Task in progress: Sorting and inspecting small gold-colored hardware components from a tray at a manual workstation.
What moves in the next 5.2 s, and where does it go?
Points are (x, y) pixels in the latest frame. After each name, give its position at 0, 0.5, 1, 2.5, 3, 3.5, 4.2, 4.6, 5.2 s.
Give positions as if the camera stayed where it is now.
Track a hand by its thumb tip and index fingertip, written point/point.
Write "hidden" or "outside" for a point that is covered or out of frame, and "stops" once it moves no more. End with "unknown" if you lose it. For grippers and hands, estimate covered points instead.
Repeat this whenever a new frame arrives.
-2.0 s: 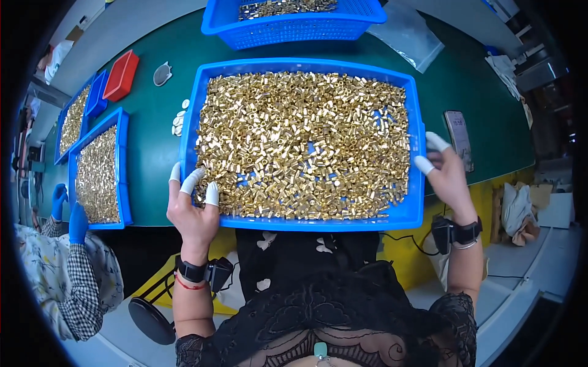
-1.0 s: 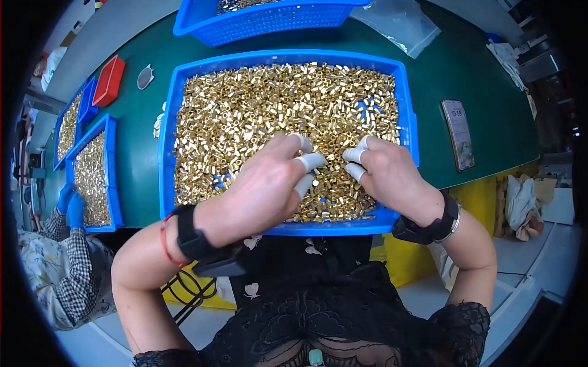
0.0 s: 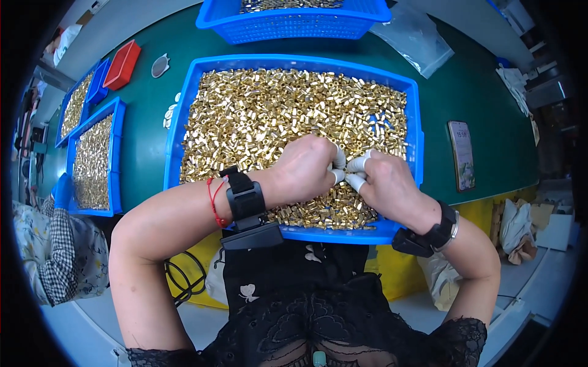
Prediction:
large blue tray of brass parts: (296, 145) (296, 145) (283, 143) (286, 148) (284, 145) (283, 146) (292, 141) (297, 142) (296, 151)
small bunch of brass fittings: (346, 171) (329, 79) hidden hidden hidden hidden hidden hidden hidden
left hand: (336, 172)/(334, 166) (325, 80)/(325, 65) (186, 177)/(174, 157) (187, 201)/(185, 196) (189, 201)/(186, 195) (189, 200)/(186, 193) (178, 178)/(179, 177) (172, 187)/(175, 189) (172, 188)/(174, 190)
right hand: (355, 178)/(359, 170) (334, 78)/(330, 71) (416, 206)/(424, 184) (339, 51)/(335, 43) (301, 56)/(300, 53) (386, 61)/(387, 37) (416, 175)/(417, 189) (425, 186)/(427, 198) (429, 179)/(432, 194)

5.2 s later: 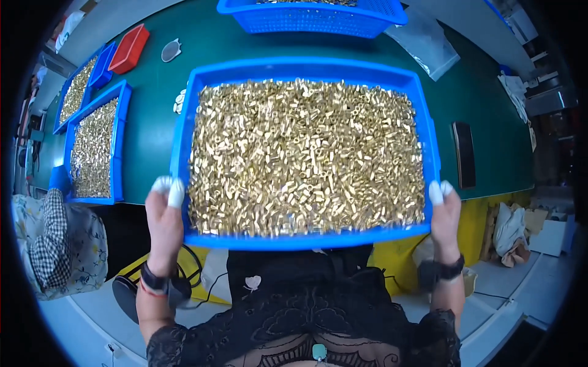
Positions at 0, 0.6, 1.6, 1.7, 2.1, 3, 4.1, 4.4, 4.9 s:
large blue tray of brass parts: (306, 152) (304, 151) (322, 133) (319, 137) (320, 150) (312, 139) (312, 132) (307, 134) (307, 131)
left hand: (178, 181)/(181, 183) (180, 181)/(182, 186) (193, 171)/(193, 177) (189, 174)/(190, 180) (192, 175)/(193, 183) (197, 178)/(196, 184) (204, 167)/(202, 170) (195, 167)/(195, 170) (176, 171)/(178, 175)
right hand: (432, 186)/(433, 200) (438, 187)/(442, 200) (444, 173)/(445, 189) (443, 178)/(445, 193) (446, 176)/(449, 192) (433, 184)/(430, 189) (437, 178)/(437, 188) (445, 182)/(445, 192) (446, 188)/(447, 198)

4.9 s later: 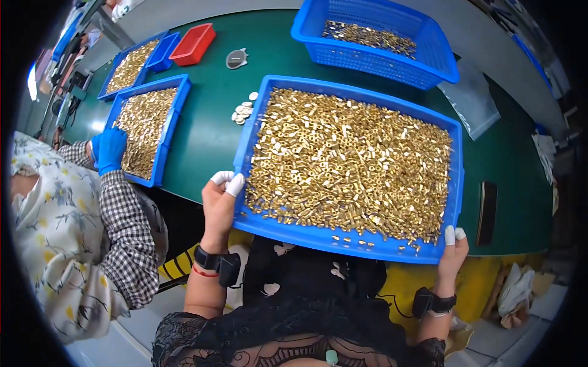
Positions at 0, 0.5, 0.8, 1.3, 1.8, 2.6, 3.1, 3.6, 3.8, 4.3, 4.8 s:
left hand: (240, 177)/(241, 180) (238, 177)/(238, 178) (234, 176)/(234, 173) (229, 173)/(231, 170) (244, 207)/(243, 195) (375, 228)/(381, 222) (371, 229)/(376, 224) (376, 230)/(376, 224) (375, 231)/(373, 227) (374, 230)/(371, 227) (379, 232)/(374, 227)
right hand: (450, 228)/(448, 236) (441, 225)/(440, 234) (439, 223)/(438, 232) (439, 226)/(435, 232) (431, 242)/(443, 232) (398, 235)/(400, 224) stops

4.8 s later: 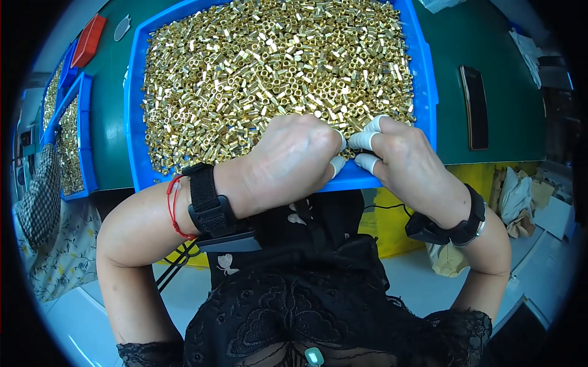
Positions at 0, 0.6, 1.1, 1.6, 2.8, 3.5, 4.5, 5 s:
small bunch of brass fittings: (348, 152) (347, 152) (359, 133) hidden hidden hidden hidden hidden
left hand: (332, 160)/(322, 154) (329, 159)/(319, 154) (342, 138)/(337, 131) outside (304, 105)/(299, 91) (298, 105)/(293, 99) (308, 108)/(298, 99) (305, 107)/(296, 99)
right hand: (367, 156)/(360, 143) (366, 156)/(354, 142) (362, 144)/(359, 129) outside (348, 118)/(342, 86) (353, 116)/(341, 91) (341, 117)/(333, 86) (339, 116)/(331, 87)

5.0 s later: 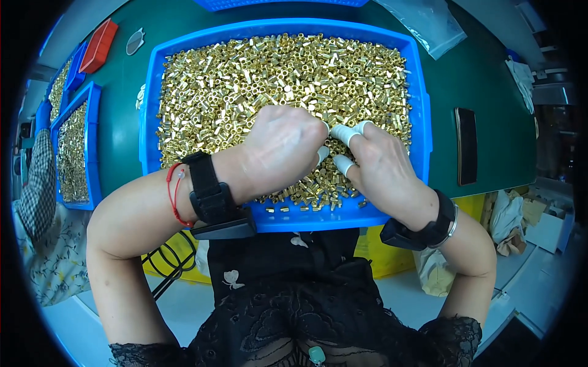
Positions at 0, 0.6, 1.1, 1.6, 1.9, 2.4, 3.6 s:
small bunch of brass fittings: (332, 148) (333, 149) outside hidden hidden hidden hidden
left hand: (315, 150)/(307, 142) (315, 151)/(313, 140) outside (254, 92)/(266, 84) (260, 99)/(270, 91) (272, 81)/(271, 79) (276, 91)/(272, 89)
right hand: (345, 158)/(339, 132) (342, 160)/(340, 136) outside (336, 94)/(333, 82) (313, 85)/(303, 75) (315, 72)/(313, 59) (310, 82)/(305, 68)

